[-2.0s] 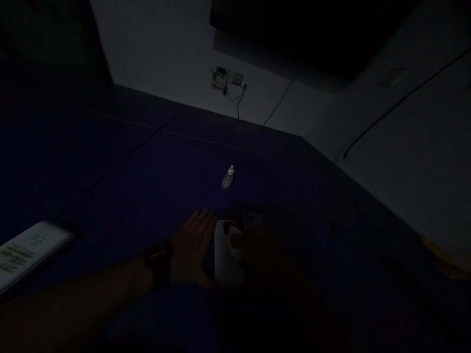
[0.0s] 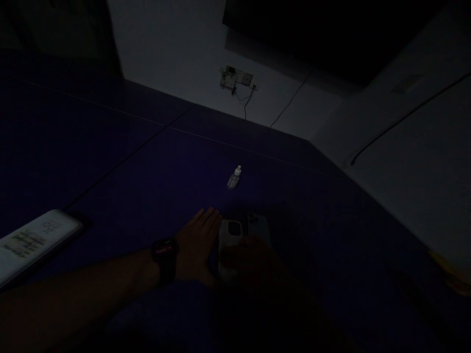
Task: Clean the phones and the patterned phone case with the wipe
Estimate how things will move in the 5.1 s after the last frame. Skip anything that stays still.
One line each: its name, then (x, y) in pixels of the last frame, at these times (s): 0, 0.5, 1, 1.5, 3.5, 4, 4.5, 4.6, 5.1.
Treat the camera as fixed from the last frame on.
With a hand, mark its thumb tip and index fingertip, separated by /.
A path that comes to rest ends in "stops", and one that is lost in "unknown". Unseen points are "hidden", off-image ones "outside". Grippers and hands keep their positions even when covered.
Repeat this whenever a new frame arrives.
white cleaning wipe: (227, 260) (232, 259) (243, 247) (238, 247) (231, 267) (228, 262) (234, 265) (236, 265) (227, 265)
right hand: (236, 268)/(224, 264) (235, 266)/(224, 261) (246, 254)/(238, 256) (243, 257)/(232, 255) (229, 273)/(225, 259) (228, 271)/(224, 257) unknown

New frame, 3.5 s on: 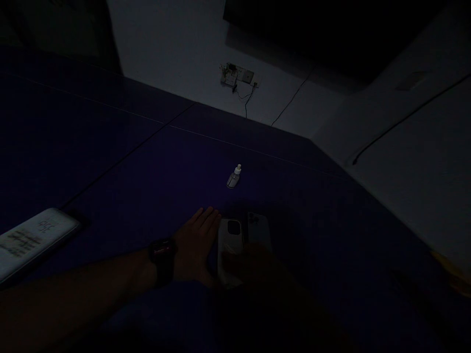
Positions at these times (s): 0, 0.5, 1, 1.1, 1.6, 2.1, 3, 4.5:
white cleaning wipe: (230, 267) (227, 262) (233, 264) (235, 265) (226, 265) (230, 259) (238, 260) (226, 267)

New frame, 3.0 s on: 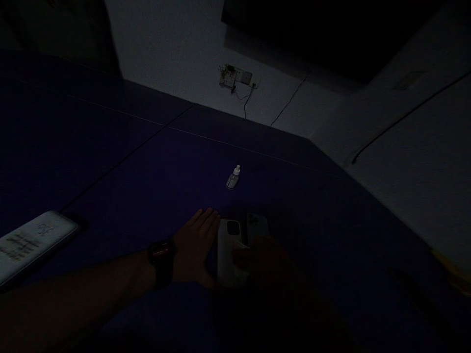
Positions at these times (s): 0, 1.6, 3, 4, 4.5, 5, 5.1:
white cleaning wipe: (238, 261) (226, 268) (227, 273) (240, 271) (238, 270) (244, 262) (246, 269)
right hand: (242, 265)/(233, 265) (229, 270)/(224, 265) (229, 284)/(217, 272) (245, 274)/(237, 278) (240, 274)/(232, 273) (245, 268)/(235, 270) (243, 269)/(234, 274)

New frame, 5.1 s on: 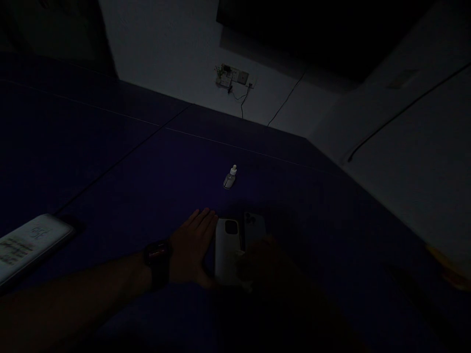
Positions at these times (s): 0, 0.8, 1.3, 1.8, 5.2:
white phone case: (230, 252) (230, 252) (215, 243) (214, 240) (214, 226)
white cleaning wipe: (244, 269) (242, 256) (222, 243) (223, 239) (217, 217)
left hand: (221, 286)/(221, 221) (222, 288)/(221, 221) (205, 282)/(192, 227) (197, 247)/(216, 209) (194, 244)/(203, 212)
right hand: (241, 268)/(232, 273) (245, 265)/(236, 267) (224, 254)/(212, 251) (230, 247)/(214, 244) (223, 228)/(210, 226)

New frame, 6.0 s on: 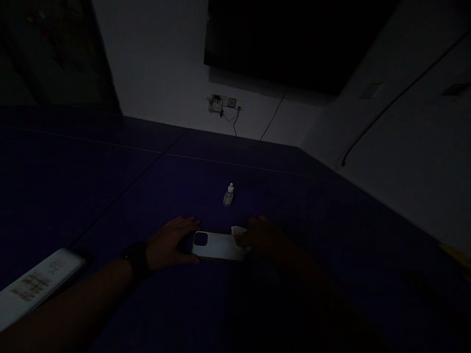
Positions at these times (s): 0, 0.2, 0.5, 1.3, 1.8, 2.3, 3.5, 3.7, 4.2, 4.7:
white cleaning wipe: (239, 237) (236, 236) (218, 235) (236, 236) (223, 237) (214, 247) (241, 248) (236, 249) (205, 245) (205, 241)
right hand: (245, 244)/(242, 248) (237, 242)/(236, 247) (222, 244)/(212, 246) (239, 242)/(236, 248) (230, 249)/(218, 248) (225, 257)/(208, 260) (248, 253)/(242, 259) (241, 258)/(229, 260) (211, 259)/(195, 256) (212, 254)/(198, 251)

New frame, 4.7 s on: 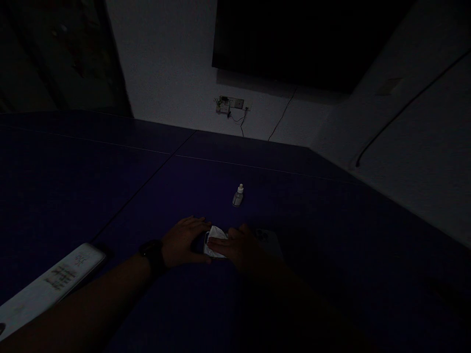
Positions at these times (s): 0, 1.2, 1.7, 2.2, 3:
white cleaning wipe: (216, 241) (232, 237) (236, 238) (230, 250) (236, 248)
right hand: (222, 254)/(209, 250) (239, 252)/(224, 247) (247, 255)/(228, 247) (239, 258)/(225, 258) (243, 257)/(231, 254)

